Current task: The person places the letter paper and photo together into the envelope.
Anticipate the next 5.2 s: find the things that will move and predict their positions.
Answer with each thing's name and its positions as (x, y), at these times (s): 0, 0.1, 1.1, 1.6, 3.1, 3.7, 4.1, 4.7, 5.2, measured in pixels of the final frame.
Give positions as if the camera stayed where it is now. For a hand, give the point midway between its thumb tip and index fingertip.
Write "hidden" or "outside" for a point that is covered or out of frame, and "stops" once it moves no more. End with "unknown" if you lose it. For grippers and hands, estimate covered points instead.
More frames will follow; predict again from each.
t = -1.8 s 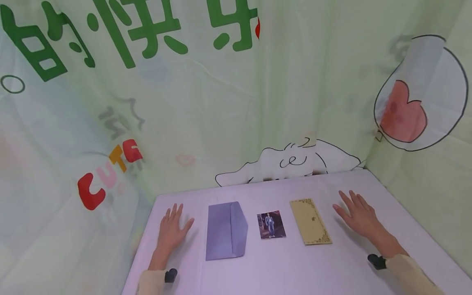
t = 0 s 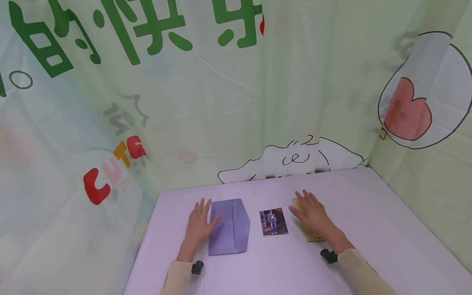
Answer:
left hand: (226, 208) (226, 208) (236, 211) (239, 213) (242, 225) stops

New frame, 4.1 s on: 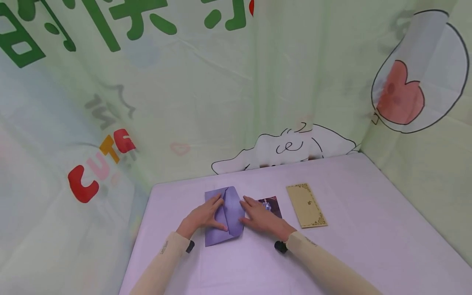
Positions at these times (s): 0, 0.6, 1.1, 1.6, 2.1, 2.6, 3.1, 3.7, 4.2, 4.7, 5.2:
photo of a person: (268, 210) (268, 210) (268, 210) (269, 210) (271, 204) (264, 203) (253, 207) (244, 208) (238, 211) (232, 214) (228, 217)
right hand: (252, 210) (266, 206) (283, 199) (283, 200) (287, 191) (280, 189) (270, 192) (260, 194) (254, 197) (246, 200) (239, 203)

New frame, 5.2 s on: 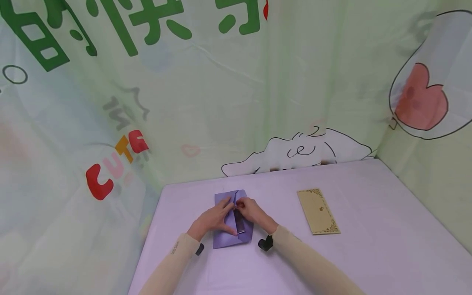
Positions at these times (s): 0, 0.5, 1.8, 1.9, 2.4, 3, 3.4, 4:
right hand: (249, 206) (246, 209) (275, 207) (281, 207) (308, 201) (328, 203) (334, 201) (339, 198)

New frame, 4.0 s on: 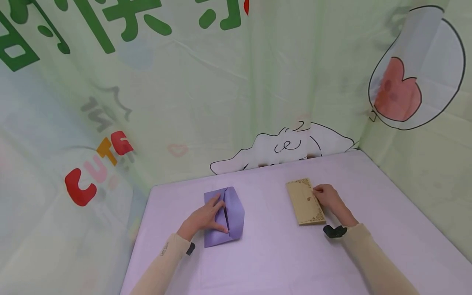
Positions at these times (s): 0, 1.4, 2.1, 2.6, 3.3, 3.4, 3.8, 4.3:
tan decorated letter paper: (305, 202) (274, 204) (255, 208) (245, 210) (232, 210) (231, 211) (228, 213) (226, 215)
right hand: (325, 191) (291, 191) (272, 194) (262, 196) (251, 199) (249, 200) (241, 201) (234, 205)

